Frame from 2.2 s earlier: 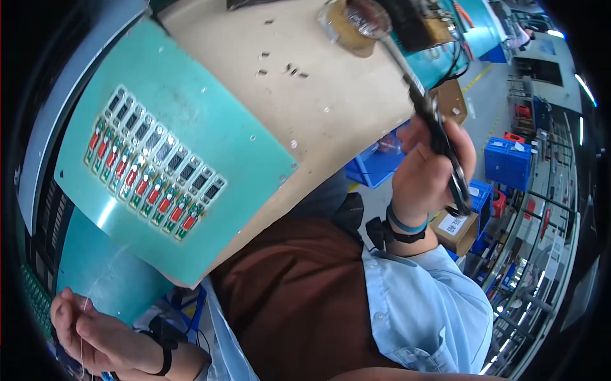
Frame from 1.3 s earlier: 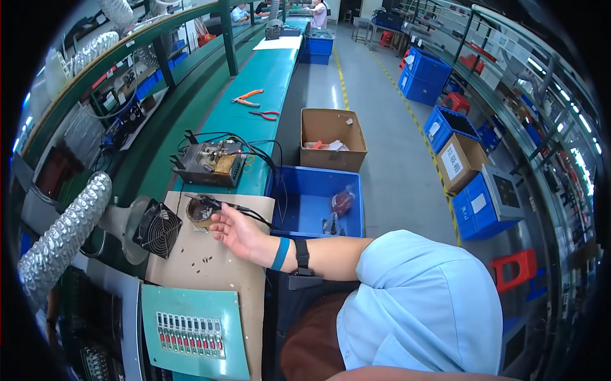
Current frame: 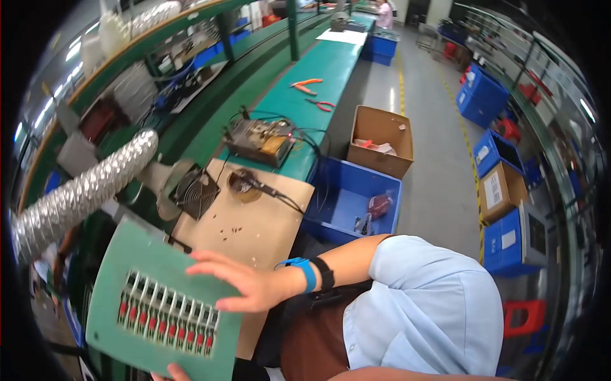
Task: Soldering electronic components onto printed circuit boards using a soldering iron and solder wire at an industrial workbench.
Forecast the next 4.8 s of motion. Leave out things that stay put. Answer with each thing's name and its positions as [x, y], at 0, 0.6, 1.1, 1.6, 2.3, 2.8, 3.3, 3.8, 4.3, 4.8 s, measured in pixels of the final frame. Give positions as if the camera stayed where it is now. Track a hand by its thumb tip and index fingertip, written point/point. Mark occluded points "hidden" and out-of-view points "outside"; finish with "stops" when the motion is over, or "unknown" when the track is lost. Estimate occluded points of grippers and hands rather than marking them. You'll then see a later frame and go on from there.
green fixture with orange lid: [164, 307] [197, 310] [204, 307] [204, 295] [201, 290] [199, 296] [198, 299] [184, 302] [182, 306] [186, 301]
green circuit board panel with red components: [168, 312] hidden hidden hidden hidden hidden hidden [191, 296] [196, 296] [198, 294]
thin solder wire: [184, 366] outside [189, 363] [186, 349] outside [197, 339] [184, 354] [124, 350] stops
left hand: [177, 355]/[154, 342] [210, 352]/[204, 339] [211, 350]/[189, 347] [222, 337]/[193, 333] [233, 328]/[221, 326] [228, 335]/[212, 334] [224, 351]/[198, 336] [143, 327]/[136, 316] [139, 325]/[133, 315] [139, 326]/[134, 317]
right hand: [218, 300]/[195, 273] [217, 300]/[214, 301] [244, 265]/[229, 263] [248, 255]/[232, 247] [250, 276]/[244, 272] [251, 274]/[233, 266] [247, 272]/[233, 258] [222, 299]/[201, 294] [227, 302]/[211, 301] [226, 302]/[213, 301]

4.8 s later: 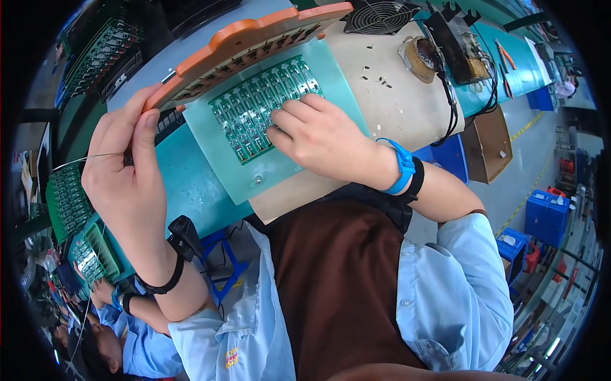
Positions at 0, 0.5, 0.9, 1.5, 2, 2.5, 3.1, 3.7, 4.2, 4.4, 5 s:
green circuit board panel with red components: [267, 108] [262, 110] [263, 107] [276, 160] [342, 192] [286, 143] outside outside outside outside outside
thin solder wire: [91, 157] [93, 152] [93, 142] [98, 161] [202, 201] [123, 256] hidden hidden hidden hidden [111, 176]
left hand: [149, 110]/[152, 91] [152, 112]/[154, 93] [157, 111]/[158, 93] [172, 134]/[172, 109] [227, 188]/[236, 169] [229, 181]/[220, 174] outside outside outside outside [180, 54]/[175, 51]
right hand: [295, 143]/[281, 131] [285, 135]/[259, 104] [280, 127]/[249, 102] [325, 148]/[304, 135] [394, 175]/[379, 170] [362, 142]/[340, 127] [382, 135]/[374, 124] [374, 145]/[372, 135] [373, 147]/[368, 138] [375, 145]/[370, 139] [379, 130]/[371, 128]

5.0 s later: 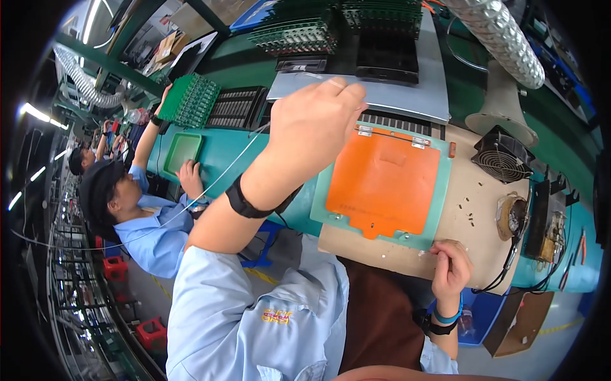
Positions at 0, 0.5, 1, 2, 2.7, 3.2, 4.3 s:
green circuit board panel: hidden hidden [193, 99] [197, 97] [196, 96] [232, 116] [406, 229]
thin solder wire: [258, 133] [233, 86] [188, 84] hidden [162, 80] [165, 94] [329, 154]
left hand: [357, 101]/[355, 95] [267, 103]/[262, 99] [215, 93]/[208, 92] [194, 98]/[184, 97] [183, 89]/[184, 90] [203, 109]/[201, 108] [366, 198]/[372, 189]
right hand: [442, 251]/[438, 246] [446, 247]/[441, 242] [445, 246]/[440, 241] [448, 246]/[443, 241] [446, 247]/[441, 242] [444, 245]/[440, 241] [400, 278]/[390, 274]

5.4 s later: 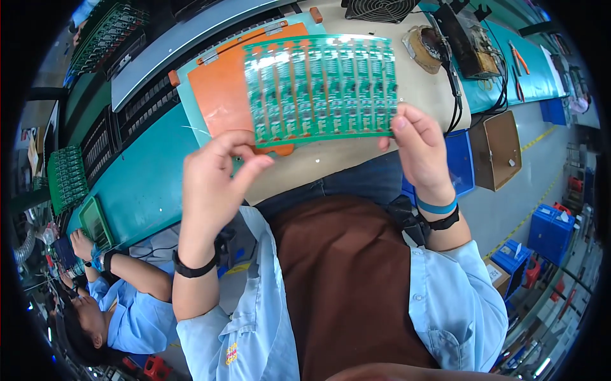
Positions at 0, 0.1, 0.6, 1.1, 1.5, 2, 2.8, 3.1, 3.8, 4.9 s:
green fixture with orange lid: [239, 90] [255, 88] [267, 79] [250, 94] [248, 91] [240, 92] [263, 85] [264, 86] [256, 85] [226, 90]
green circuit board panel: [322, 89] [347, 81] [414, 75] [378, 97] [269, 91] [268, 94] [265, 92] [263, 91] [258, 89] [256, 92]
thin solder wire: [199, 130] [240, 128] [234, 187] [75, 47] [90, 50] [99, 42] [71, 102] [77, 110] [79, 116] [85, 108]
left hand: [260, 154]/[253, 140] [279, 156]/[271, 135] [274, 161]/[283, 153] [152, 14]/outside [143, 20]/outside [143, 22]/outside [148, 35]/[150, 11] [144, 41]/[143, 18] [149, 43]/[148, 18] [162, 35]/[162, 6]
right hand: [393, 119]/[379, 125] [411, 117]/[396, 121] [464, 127]/[447, 114] [438, 125]/[424, 126] [334, 96]/[336, 112] [330, 97]/[334, 115] [324, 99]/[342, 101] [320, 100]/[341, 101] [296, 116]/[276, 70] [278, 122]/[242, 79]

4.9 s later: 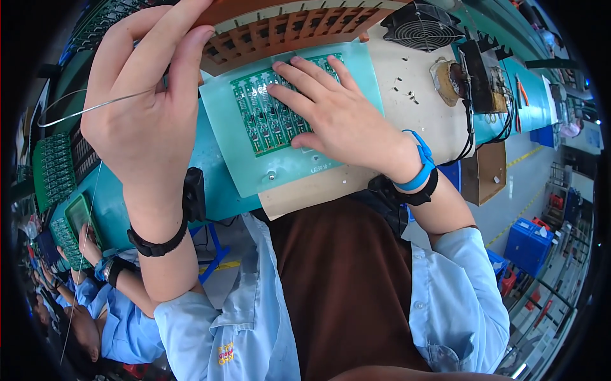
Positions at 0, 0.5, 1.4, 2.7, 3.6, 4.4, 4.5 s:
green fixture with orange lid: [291, 112] [307, 109] [302, 112] [288, 130] [296, 118] [318, 113] [320, 111]
thin solder wire: [95, 105] [96, 122] [106, 120] [107, 131] [103, 142] [125, 151] [126, 151]
left hand: [220, 21]/outside [195, 36]/outside [210, 36]/[234, 1] [222, 45]/[245, 4] [217, 51]/[234, 11] [215, 66]/[222, 32] [212, 67]/[219, 33]
right hand: [304, 136]/[276, 87] [337, 113]/[331, 80] [347, 93]/[347, 89] [297, 105]/[299, 102] [268, 117]/[269, 114] stops

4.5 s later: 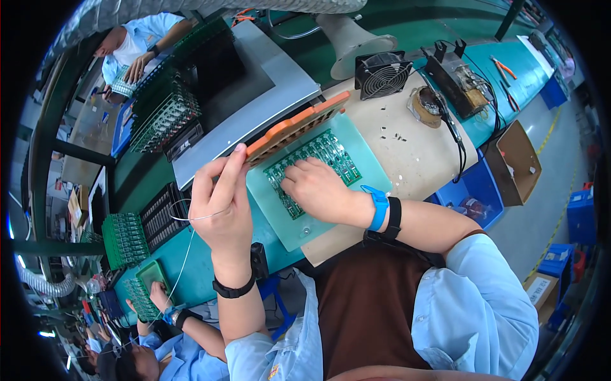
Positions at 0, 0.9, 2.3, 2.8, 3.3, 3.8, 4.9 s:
thin solder wire: [202, 217] [235, 262] [216, 64] [225, 64] [234, 145] [244, 217] hidden
left hand: [244, 166]/[241, 147] [277, 229]/[284, 217] [226, 86]/[227, 73] [239, 86]/[240, 71] [274, 161]/[264, 135] [287, 226]/[272, 206] unknown
right hand: [294, 191]/[295, 189] [357, 191]/[351, 201] [386, 199]/[383, 191] [385, 200]/[380, 191] [379, 187]/[376, 173] [372, 179]/[370, 163] [351, 169]/[346, 163]

